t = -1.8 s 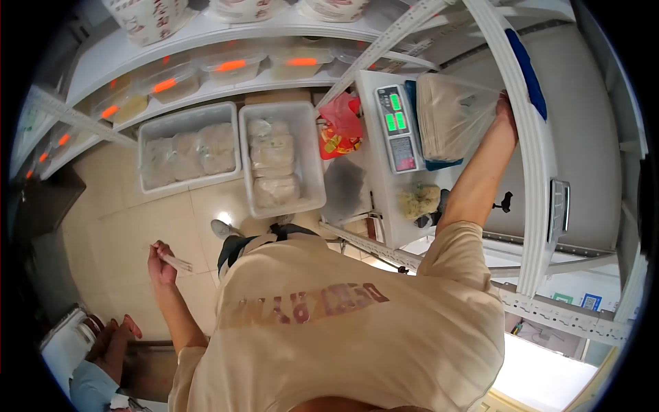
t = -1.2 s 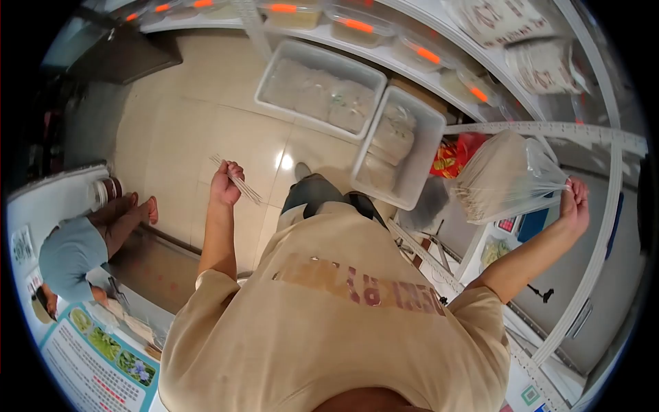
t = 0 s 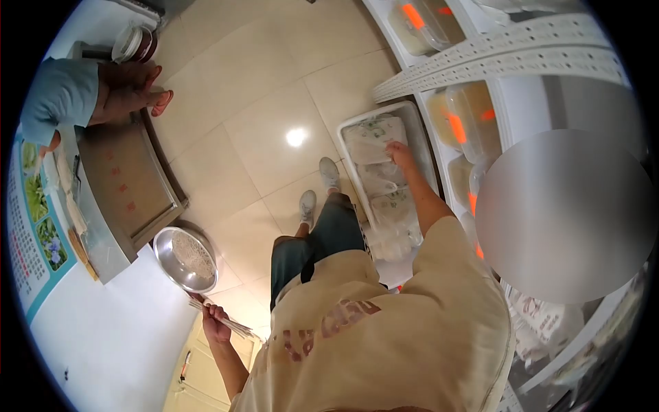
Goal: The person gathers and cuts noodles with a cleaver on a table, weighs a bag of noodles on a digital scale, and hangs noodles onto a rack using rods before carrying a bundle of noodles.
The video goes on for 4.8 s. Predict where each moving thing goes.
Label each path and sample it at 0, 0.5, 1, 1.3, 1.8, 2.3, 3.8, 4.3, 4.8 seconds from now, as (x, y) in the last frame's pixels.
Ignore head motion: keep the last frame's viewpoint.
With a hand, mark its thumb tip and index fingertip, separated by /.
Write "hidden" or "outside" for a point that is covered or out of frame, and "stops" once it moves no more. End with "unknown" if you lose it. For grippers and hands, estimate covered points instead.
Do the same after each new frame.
thin bunch of dried noodles: (222, 319) (224, 311) (169, 273) (118, 267) (83, 262) (62, 226) (47, 179) hidden hidden
left hand: (202, 304)/(208, 306) (199, 290)/(205, 291) (143, 255)/(148, 257) (105, 257)/(108, 257) (81, 258)/(84, 255) (67, 238)/(67, 227) (82, 247)/(81, 236) (76, 222)/(77, 228) (77, 220)/(72, 227)
right hand: (387, 147)/(387, 150) (382, 148)/(384, 150) (267, 141)/(269, 141) (104, 242)/(115, 248) (78, 262)/(85, 267) (54, 223)/(55, 222) (44, 177)/(44, 179) (62, 175)/(63, 172) (71, 176)/(72, 175)

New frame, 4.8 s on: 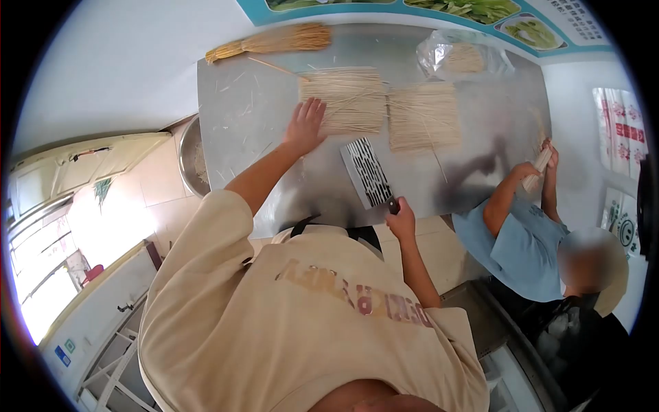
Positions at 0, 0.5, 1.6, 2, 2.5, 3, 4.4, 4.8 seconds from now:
cleaver with patterned blade: (371, 178) (357, 152) (364, 156) stops
thick bundle of dried noodles: (344, 117) (347, 107) (354, 137) (350, 149) (315, 169) (309, 177) (305, 174) (304, 166)
left hand: (326, 135)/(324, 103) (325, 112)/(328, 99) (346, 128)/(349, 125) (359, 114)/(361, 109) (331, 174)/(319, 151) (328, 196)/(332, 192) (306, 192)/(312, 160) (310, 185)/(319, 149)
right hand: (390, 216)/(394, 205) (366, 173)/(365, 177) (356, 122)/(354, 121) (344, 141)/(343, 136) (307, 175)/(308, 155) (343, 159)/(333, 161) (302, 184)/(294, 163) (294, 182)/(289, 160)

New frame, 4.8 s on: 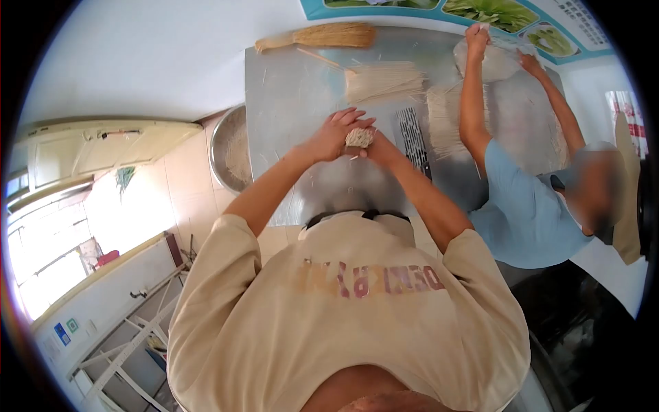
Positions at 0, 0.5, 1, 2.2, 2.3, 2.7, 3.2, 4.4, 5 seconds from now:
thick bundle of dried noodles: (358, 140) (397, 92) (361, 132) (369, 134) (370, 133) (377, 121) (385, 122) (380, 132) (388, 131)
left hand: (364, 156)/(375, 123) (385, 119)/(361, 64) (361, 171)/(371, 161) (339, 137)/(352, 139) (335, 132)/(345, 131) (366, 127)/(361, 122) (343, 122)/(337, 114) (381, 164)/(381, 152) (339, 137)/(368, 148)
right hand: (348, 155)/(343, 134) (379, 88)/(380, 72) (404, 99)/(352, 103) (375, 103)/(370, 101) (380, 100)/(374, 98) (375, 98)/(374, 95) (390, 98)/(391, 94) (410, 97)/(387, 91) (396, 110)/(395, 108)

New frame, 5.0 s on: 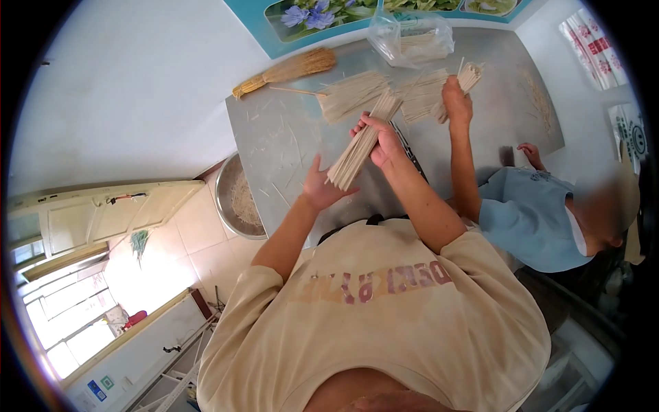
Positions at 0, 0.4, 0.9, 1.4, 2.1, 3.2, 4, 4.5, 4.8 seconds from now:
cleaver with patterned blade: (408, 150) (408, 150) (408, 150) (408, 150) (408, 150) (408, 150) (386, 116) stops
thick bundle of dried noodles: (364, 139) (369, 137) (376, 160) (407, 133) (417, 40) hidden hidden hidden hidden
bundle of dried noodles: (352, 95) (352, 95) (352, 95) (352, 95) (352, 95) (352, 95) (358, 91) (369, 121) (361, 112)
left hand: (324, 157)/(353, 161) (335, 156)/(328, 149) (375, 189)/(386, 182) (376, 144)/(397, 154) (383, 62)/(368, 50) (394, 32)/(386, 33) (345, 102)/(339, 80) (354, 125)/(355, 113) (349, 120)/(346, 110)
right hand: (365, 118)/(364, 117) (361, 125)/(364, 119) (420, 120)/(360, 123) (403, 119)/(399, 117) (416, 30)/(417, 33) (435, 59)/(431, 59) (401, 167)/(400, 164) (397, 148)/(393, 146) (404, 148)/(400, 145)

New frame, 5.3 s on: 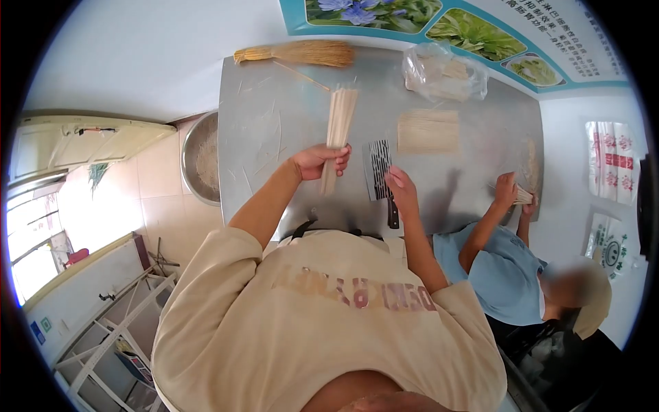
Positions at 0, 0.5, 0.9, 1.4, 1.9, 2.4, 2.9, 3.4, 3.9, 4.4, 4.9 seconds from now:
bundle of dried noodles: (337, 139) (363, 161) (372, 140) (332, 164) (349, 181) (373, 161) (369, 155) (347, 206) (350, 156) (441, 88) (454, 72)
left hand: (348, 148)/(349, 153) (320, 171)/(318, 147) (356, 176)/(345, 156) (338, 187)/(335, 192) (361, 199)/(360, 174) (353, 200)/(343, 160) (348, 205)/(342, 189) (333, 238)/(350, 241) (304, 168)/(328, 163) (302, 154)/(327, 155) (293, 167)/(313, 168)
right hand: (387, 178)/(389, 169) (348, 151)/(349, 154) (367, 125)/(364, 133) (366, 157)/(336, 171) (336, 183)/(336, 176) (358, 159)/(354, 164) (382, 153)/(357, 155) (367, 175)/(332, 182) (341, 146)/(343, 149) (438, 62)/(430, 78) (468, 53)/(467, 62)

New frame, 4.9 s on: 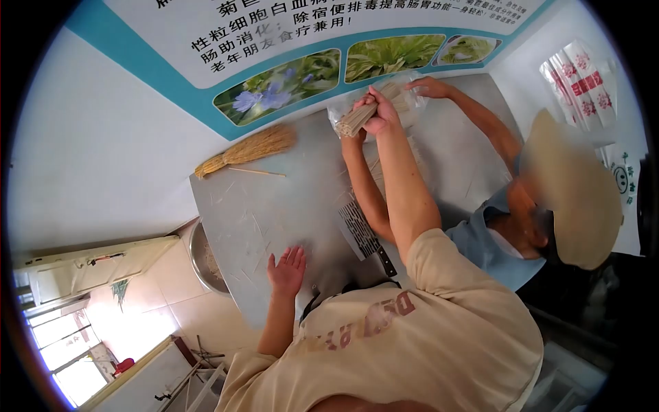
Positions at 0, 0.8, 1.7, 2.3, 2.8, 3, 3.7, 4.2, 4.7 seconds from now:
bundle of dried noodles: (369, 111) (377, 100) hidden hidden hidden hidden hidden hidden hidden
left hand: (274, 253)/(291, 248) (259, 251)/(276, 244) (317, 286)/(328, 287) (401, 325)/(403, 324) (373, 325)/(371, 319) (386, 327)/(388, 322) (515, 285)/(512, 281) (519, 283)/(516, 282) (545, 258)/(542, 257)
right hand: (371, 86)/(374, 96) (385, 88)/(382, 91) (409, 337)/(407, 336) (415, 375)/(411, 377) (438, 383)/(435, 382) (434, 381)/(431, 381) (499, 365)/(496, 365) (538, 314)/(536, 315) (558, 271)/(558, 275)

